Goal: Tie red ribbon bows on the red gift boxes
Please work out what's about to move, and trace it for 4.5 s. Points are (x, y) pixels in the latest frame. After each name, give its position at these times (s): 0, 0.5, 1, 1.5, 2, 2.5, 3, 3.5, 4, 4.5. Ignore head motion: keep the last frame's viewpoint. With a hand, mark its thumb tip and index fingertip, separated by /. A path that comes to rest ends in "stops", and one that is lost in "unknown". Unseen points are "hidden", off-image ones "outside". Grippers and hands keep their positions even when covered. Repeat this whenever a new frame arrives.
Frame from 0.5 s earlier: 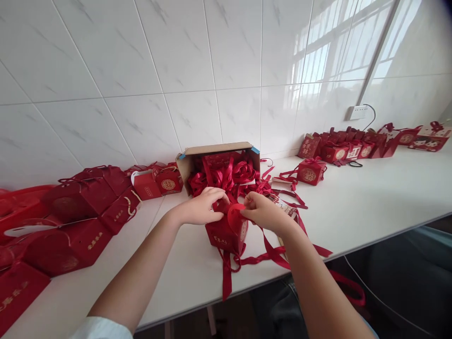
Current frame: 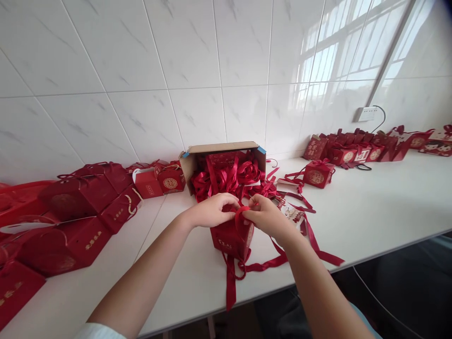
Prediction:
red gift box with round gold emblem: (232, 234) (232, 232) (234, 230) (239, 229) (241, 236) (241, 239) (244, 239) (245, 239) stops
red satin ribbon: (244, 213) (255, 219) (265, 198) (299, 220) (259, 237) (255, 235) (245, 214) (236, 212) (249, 217) (251, 214)
left hand: (239, 215)/(243, 216) (238, 202)/(240, 207) (235, 208)/(229, 205) (238, 200)/(234, 203) (234, 206)/(238, 208) (235, 203)/(239, 208) (216, 184)/(213, 187) (178, 158)/(181, 162) (191, 163)/(187, 167) (178, 152)/(180, 157)
right hand: (246, 216)/(250, 210) (247, 202)/(246, 201) (270, 177)/(266, 187) (369, 157)/(340, 165) (245, 211)/(248, 224) (240, 210)/(241, 224) (255, 200)/(253, 207) (271, 239)/(286, 242) (294, 188)/(311, 213) (316, 167)/(305, 171)

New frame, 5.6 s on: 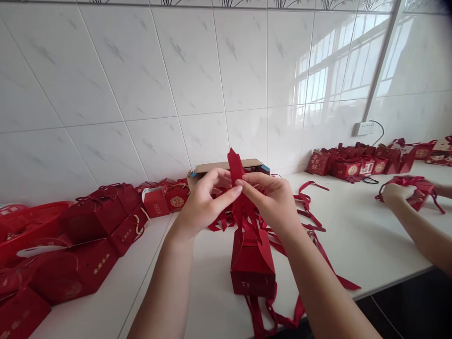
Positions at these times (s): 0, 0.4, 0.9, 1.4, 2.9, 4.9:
red satin ribbon: (239, 193) (243, 197) (241, 197) (250, 189) (252, 203) (253, 244)
left hand: (240, 188)/(237, 182) (235, 178)/(232, 182) (229, 175)/(226, 180) (253, 187)/(244, 177) (249, 187)/(243, 171) (239, 238)/(226, 252)
right hand: (237, 184)/(234, 183) (250, 180)/(244, 169) (257, 181)/(250, 173) (251, 187)/(251, 194) (266, 192)/(253, 192) (266, 236)/(285, 254)

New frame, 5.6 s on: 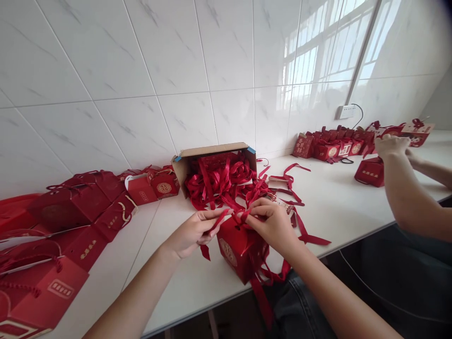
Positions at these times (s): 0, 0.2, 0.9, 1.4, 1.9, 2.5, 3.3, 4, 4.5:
red gift box with round gold emblem: (242, 247) (244, 252) (241, 251) (241, 246) (240, 247) (232, 246) stops
red satin ribbon: (237, 216) (236, 224) (236, 224) (235, 226) (235, 226) (232, 224) (231, 226) (225, 224) (225, 224)
left hand: (225, 222)/(234, 218) (231, 229)/(238, 216) (229, 227)/(234, 229) (218, 226)/(219, 232) (224, 219)/(223, 236) (219, 218)/(213, 227) (211, 211)/(215, 210) (220, 232)/(223, 234) (215, 236)/(210, 239)
right hand: (245, 214)/(245, 223) (236, 225)/(240, 233) (238, 233)/(238, 235) (253, 223)/(254, 225) (248, 220)/(249, 228) (245, 223)/(252, 238) unknown

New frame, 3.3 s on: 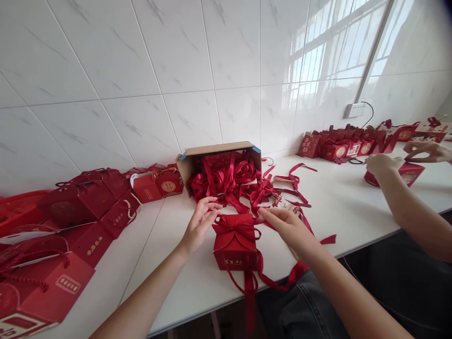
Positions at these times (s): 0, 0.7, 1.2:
left hand: (215, 210)/(219, 209) (225, 232)/(227, 234) (219, 236)/(214, 239)

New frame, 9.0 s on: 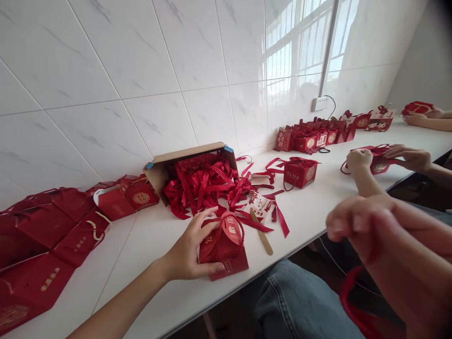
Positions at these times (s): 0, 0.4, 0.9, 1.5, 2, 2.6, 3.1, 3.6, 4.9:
red gift box with gold lettering and cord handle: (222, 241) (221, 243) (221, 248) (218, 256) (210, 253) (213, 251) (219, 253) (222, 250) (223, 246)
red satin ribbon: (357, 278) (290, 251) (249, 238) (240, 243) (227, 236) (221, 227) (226, 243) (218, 225) (223, 229)
left hand: (221, 266)/(224, 225) (209, 276)/(222, 274) (221, 233)/(226, 225) (221, 230)/(225, 234) (202, 216)/(206, 220) (200, 224)/(205, 221) (202, 224)/(207, 222) (191, 226)/(188, 231) (207, 227)/(197, 235)
right hand: (347, 197)/(340, 205) (275, 197)/(278, 217) (224, 219)/(234, 218) (220, 223)/(228, 223) (209, 208)/(214, 215) (218, 205)/(224, 220) (212, 220)/(220, 236) (224, 209)/(225, 215) (241, 219)/(243, 223)

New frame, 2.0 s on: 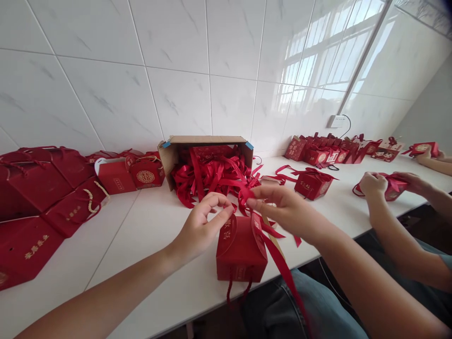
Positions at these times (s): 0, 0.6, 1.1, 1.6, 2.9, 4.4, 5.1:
red gift box with gold lettering and cord handle: (241, 250) (241, 248) (242, 251) (242, 248) (241, 244) (256, 246) (262, 242)
red satin ribbon: (265, 235) (259, 224) (252, 242) (235, 220) (244, 225) (264, 188) (261, 153)
left hand: (233, 209)/(233, 213) (225, 216)/(229, 214) (227, 217)/(230, 215) (206, 216)/(203, 220) (227, 220)/(213, 226) unknown
right hand: (247, 201)/(247, 209) (260, 200)/(261, 217) (238, 214)/(244, 233) (255, 205)/(251, 212) (264, 218)/(266, 223) (279, 157)/(277, 168) (268, 147)/(262, 153)

